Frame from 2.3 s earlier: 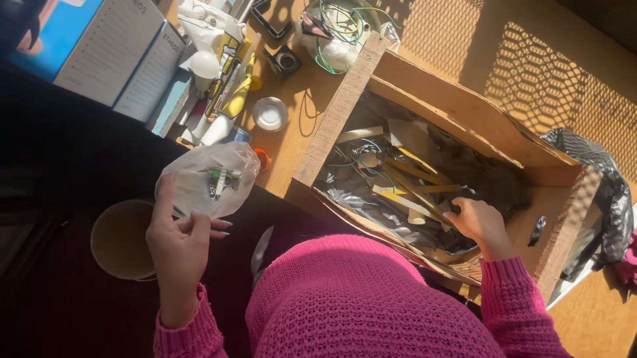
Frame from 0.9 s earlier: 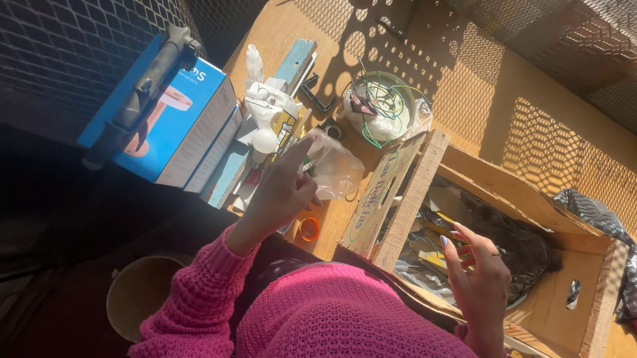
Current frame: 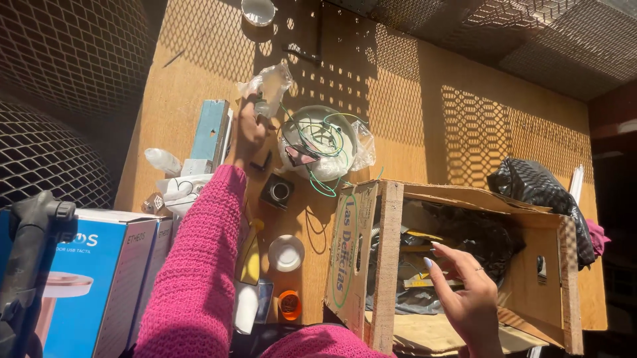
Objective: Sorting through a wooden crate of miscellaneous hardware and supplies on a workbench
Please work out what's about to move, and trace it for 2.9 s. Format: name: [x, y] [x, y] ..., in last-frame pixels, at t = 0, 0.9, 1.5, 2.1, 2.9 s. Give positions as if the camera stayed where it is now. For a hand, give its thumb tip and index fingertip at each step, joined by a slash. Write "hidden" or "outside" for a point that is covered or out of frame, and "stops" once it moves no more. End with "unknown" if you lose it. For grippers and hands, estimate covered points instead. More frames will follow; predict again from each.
clear plastic bag of small parts: [269, 89] [254, 83] [254, 83] hidden hidden
round light fixture with green wires and plastic wrap: [320, 144] [318, 144] [374, 91] [504, 281] [425, 244]
left hand: [261, 113]/[266, 116] [246, 261]/[240, 239] [236, 263]/[227, 243] [233, 264]/[227, 245] [214, 341]/[206, 322]
right hand: [431, 265]/[436, 246] [347, 144]/[353, 145] [406, 105]/[404, 104] [545, 287]/[530, 277] [453, 251]/[467, 249]

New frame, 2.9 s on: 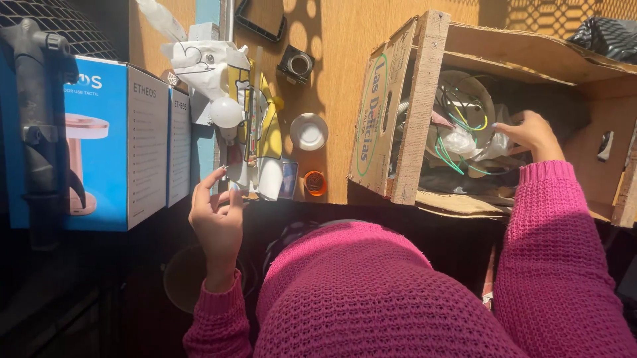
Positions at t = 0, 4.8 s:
left hand: [235, 189]/[226, 171] [483, 205]/[485, 181]
right hand: [495, 125]/[512, 124] outside

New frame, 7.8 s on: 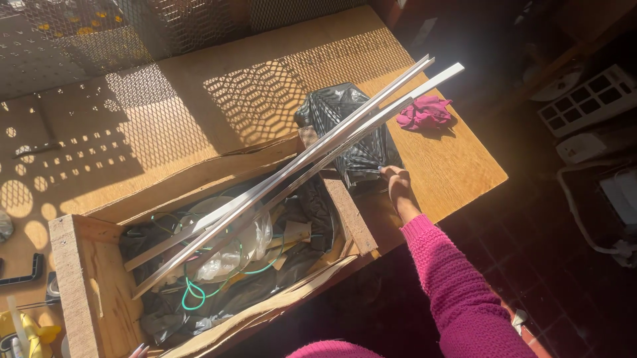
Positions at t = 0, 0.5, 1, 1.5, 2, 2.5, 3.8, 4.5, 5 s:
filled black plastic bag: [353, 134] [414, 213] outside outside outside outside outside outside outside
right hand: [379, 164]/[376, 164] [469, 150]/[469, 171] outside outside outside outside outside outside outside

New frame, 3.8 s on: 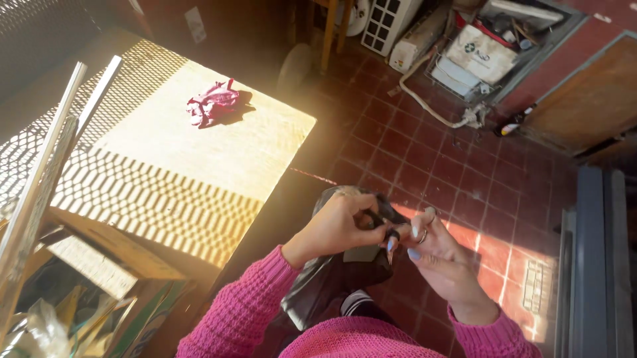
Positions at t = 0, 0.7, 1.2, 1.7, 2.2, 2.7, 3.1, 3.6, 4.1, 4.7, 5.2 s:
filled black plastic bag: [340, 259] [382, 37] [318, 32] outside [264, 43] [258, 70] [261, 67] stops
left hand: [388, 228]/[381, 223] [352, 34]/[354, 44] outside/[298, 2] outside [248, 31]/[241, 36] [244, 62]/[237, 69] [240, 55]/[242, 68] [245, 60]/[243, 61] [262, 70]/[255, 67] [257, 67]/[248, 64] [254, 65]/[251, 59]
right hand: [411, 251]/[417, 237] outside outside outside [265, 9]/[266, 4] [259, 49]/[262, 52] [269, 41]/[279, 47] [276, 64]/[275, 67] [259, 41]/[258, 45] [246, 55]/[242, 51] [264, 56]/[245, 54]

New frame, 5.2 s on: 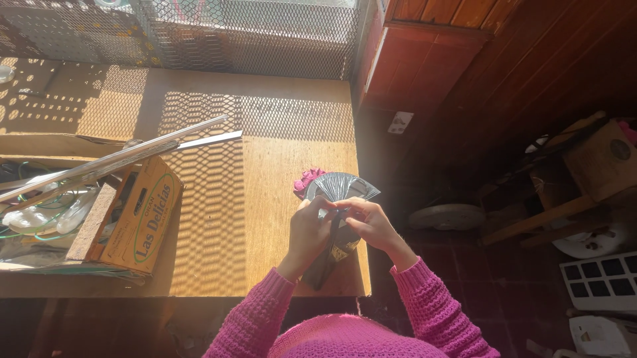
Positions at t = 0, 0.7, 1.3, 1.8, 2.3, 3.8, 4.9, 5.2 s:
filled black plastic bag: [335, 224] [334, 224] [334, 224] [333, 224] [333, 221] [329, 223] [376, 272] outside
left hand: [333, 215]/[333, 210] [330, 216]/[335, 210] [332, 215]/[335, 210] [338, 212]/[334, 203] [335, 206]/[328, 198] [325, 224]/[323, 218] [264, 267]/[267, 244] [343, 280]/[352, 261]
right hand: [345, 219]/[331, 204] [343, 214]/[334, 209] [341, 213]/[339, 211] [342, 213]/[343, 210] [344, 212]/[340, 207] [346, 225]/[338, 215] [408, 305]/[445, 301] outside

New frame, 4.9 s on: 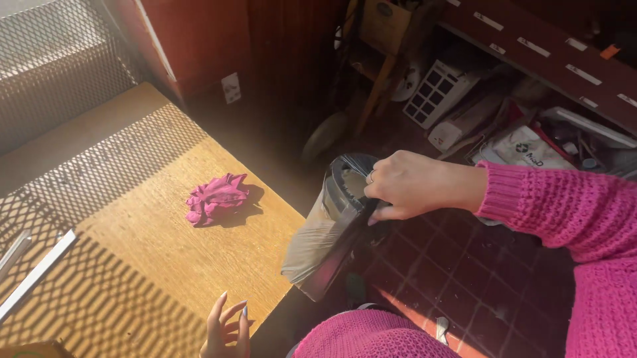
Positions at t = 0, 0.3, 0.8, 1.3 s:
filled black plastic bag: [330, 224] [432, 225] [499, 268] [478, 267]
left hand: [241, 312]/[224, 293] [309, 251]/[303, 231] [418, 202]/[412, 186] [429, 154]/[426, 148]
right hand: [370, 223]/[388, 197] [459, 231]/[484, 225] [506, 270]/[515, 276] [492, 262]/[492, 268]

